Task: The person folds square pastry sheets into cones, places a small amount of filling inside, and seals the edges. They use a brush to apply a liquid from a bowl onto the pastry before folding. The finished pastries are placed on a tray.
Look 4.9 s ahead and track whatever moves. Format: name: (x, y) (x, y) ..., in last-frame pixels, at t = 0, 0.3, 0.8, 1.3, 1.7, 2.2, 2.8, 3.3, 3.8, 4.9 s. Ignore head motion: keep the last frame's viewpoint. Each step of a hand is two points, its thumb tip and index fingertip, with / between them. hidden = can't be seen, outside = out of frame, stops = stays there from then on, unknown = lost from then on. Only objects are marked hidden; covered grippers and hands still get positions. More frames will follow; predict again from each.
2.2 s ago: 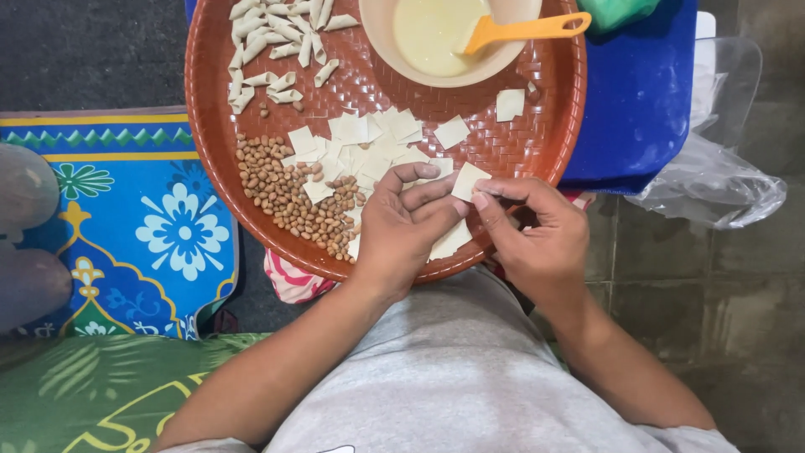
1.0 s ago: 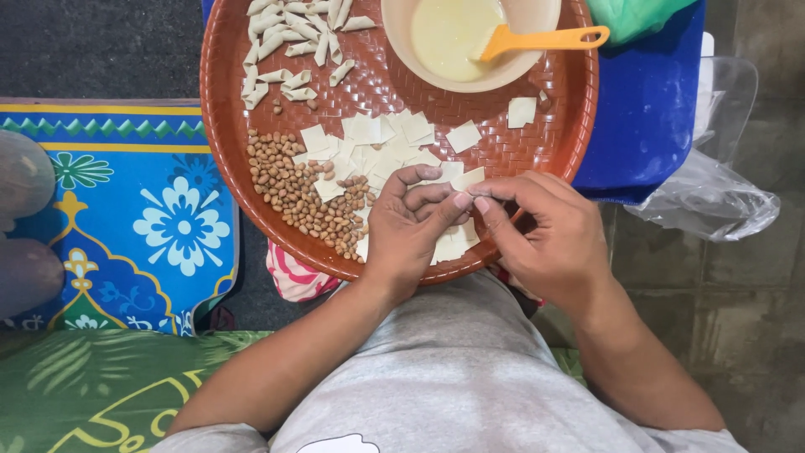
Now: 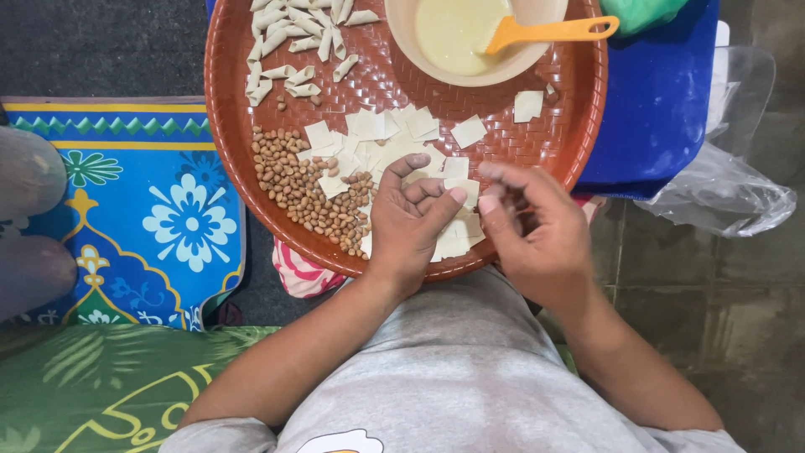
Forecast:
pastry sheet rolled into a cone: (463, 193) (462, 190) (470, 195) (474, 210) (475, 208) (473, 198) (481, 198) (486, 198) (489, 203) hidden
left hand: (457, 193)/(425, 163) (458, 192)/(423, 164) (469, 200)/(426, 167) (488, 223)/(433, 161) (487, 221)/(440, 165) (473, 207)/(442, 165) (479, 207)/(469, 191) (481, 208)/(480, 195) (480, 209)/(487, 198) (416, 166)/(398, 126)
right hand: (489, 198)/(483, 170) (482, 202)/(479, 180) (491, 205)/(481, 188) (494, 220)/(478, 207) (500, 216)/(481, 202) (499, 208)/(491, 192) (496, 208)/(497, 195) (495, 209)/(497, 195) (496, 205)/(490, 195) (536, 184)/(534, 172)

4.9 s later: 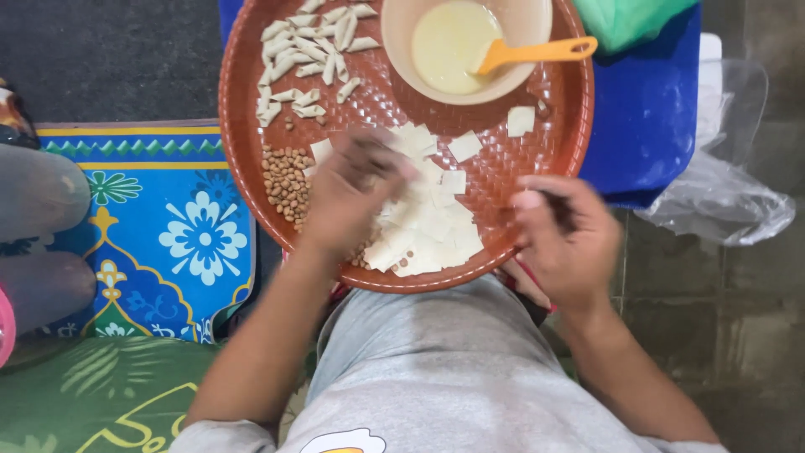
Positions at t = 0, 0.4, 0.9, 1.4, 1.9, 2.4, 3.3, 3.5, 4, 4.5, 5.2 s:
left hand: (412, 177)/(394, 140) (250, 121)/(239, 109) (309, 81)/(306, 78) (265, 66)/(268, 57) (293, 194)/(290, 184) (304, 201)/(295, 207) (398, 231)/(397, 204) (403, 234)/(397, 207) (394, 228)/(396, 208) (397, 216)/(398, 216) (390, 174)/(399, 166)
right hand: (527, 193)/(525, 181) (621, 210)/(636, 196) (580, 209)/(591, 201) (575, 205)/(587, 197) (574, 218)/(584, 209) (567, 209)/(579, 207) (556, 203)/(566, 203) (548, 213)/(568, 213) (515, 218)/(543, 210) (521, 219)/(581, 214) (481, 263)/(489, 227)

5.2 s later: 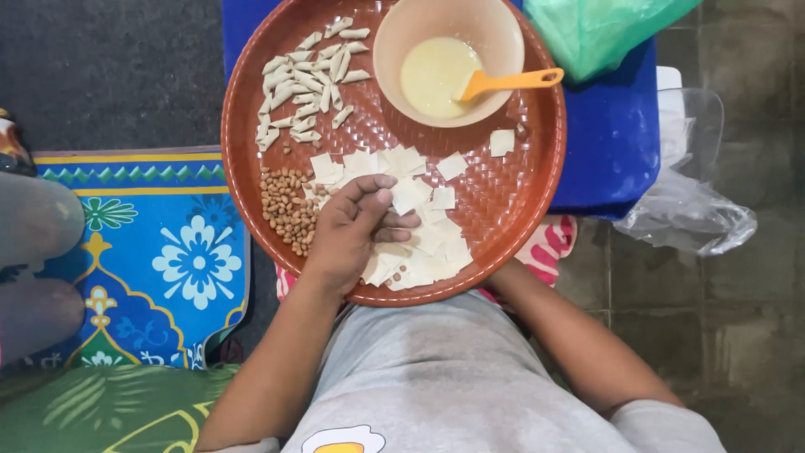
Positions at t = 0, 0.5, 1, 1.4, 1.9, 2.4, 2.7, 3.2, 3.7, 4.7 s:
flat square pastry sheet: (410, 195) (419, 188) (418, 170) (450, 191) (440, 191) (387, 177) (319, 156) (330, 107) (358, 10) (418, 41)
orange pastry brush: (504, 82) (504, 82) (504, 82) (504, 82) (504, 82) (504, 82) (504, 82) (504, 82) (490, 61) (518, 73)
left hand: (384, 194)/(393, 187) (404, 197)/(407, 180) (411, 183)/(403, 168) (441, 196)/(450, 184) (415, 200)/(434, 193) (361, 157)/(409, 142) (294, 145)/(323, 118) (319, 109)/(334, 69) (354, 12)/outside (422, 49)/(420, 33)
right hand: (473, 279)/(479, 244) (465, 298)/(464, 268) (487, 304)/(481, 293) (511, 191)/(507, 167) (455, 200)/(460, 173) (444, 162)/(439, 148) (420, 212)/(413, 204) (521, 81)/(569, 48) (507, 38)/(507, 20) (546, 73)/(526, 54)

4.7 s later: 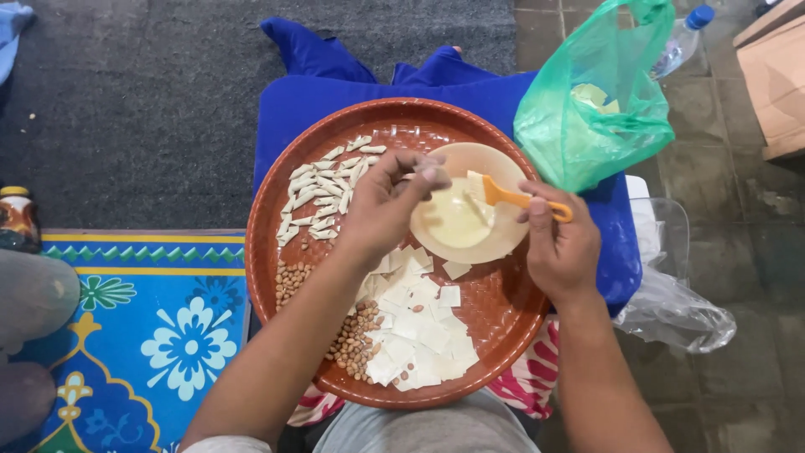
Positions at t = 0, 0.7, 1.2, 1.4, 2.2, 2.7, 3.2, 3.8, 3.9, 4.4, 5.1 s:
flat square pastry sheet: (431, 170) (452, 185) (458, 190) (461, 189) (459, 198) (455, 198) (457, 196) (458, 198) (459, 197) (460, 199) (449, 182)
orange pastry brush: (516, 199) (541, 221) (545, 221) (545, 220) (536, 222) (511, 221) (518, 221) (519, 226) (514, 223) (518, 227) (535, 221)
left hand: (436, 177)/(433, 163) (440, 182)/(433, 176) (450, 187)/(441, 179) (448, 186)/(443, 180) (448, 194)/(440, 180) (450, 193)/(438, 179) (451, 188)/(432, 178) (454, 192)/(436, 178) (453, 193)/(436, 176) (456, 197)/(439, 174) (433, 178)/(416, 164)
right hand: (539, 201)/(521, 184) (571, 241)/(554, 217) (581, 240)/(564, 218) (581, 237)/(563, 217) (571, 241)/(557, 219) (535, 244)/(527, 220) (542, 249)/(534, 224) (543, 252)/(534, 229) (536, 246)/(527, 226) (543, 251)/(531, 229) (566, 251)/(553, 222)

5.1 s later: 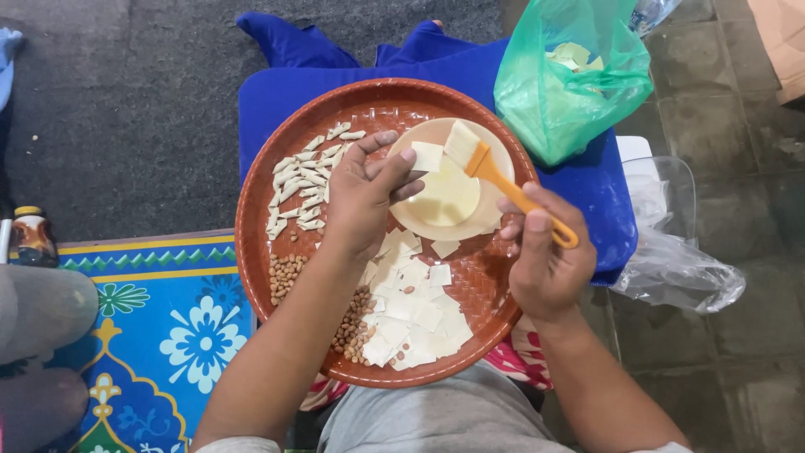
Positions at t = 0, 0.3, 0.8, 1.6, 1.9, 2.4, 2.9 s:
flat square pastry sheet: (425, 156) (421, 152) (426, 149) (438, 176) (422, 185) (372, 195) (344, 186)
orange pastry brush: (508, 187) (497, 195) (505, 204) (512, 203) (498, 198) (495, 200) (487, 202)
left hand: (406, 154)/(391, 141) (402, 149)/(389, 137) (406, 149)/(394, 135) (428, 172)/(413, 152) (406, 186)/(393, 167) (357, 201)/(344, 187) (328, 191)/(314, 180)
right hand: (538, 215)/(525, 187) (527, 217)/(515, 196) (538, 226)/(526, 206) (538, 225)/(528, 205) (522, 199)/(516, 188) (533, 200)/(571, 178) (354, 336)/(332, 323)

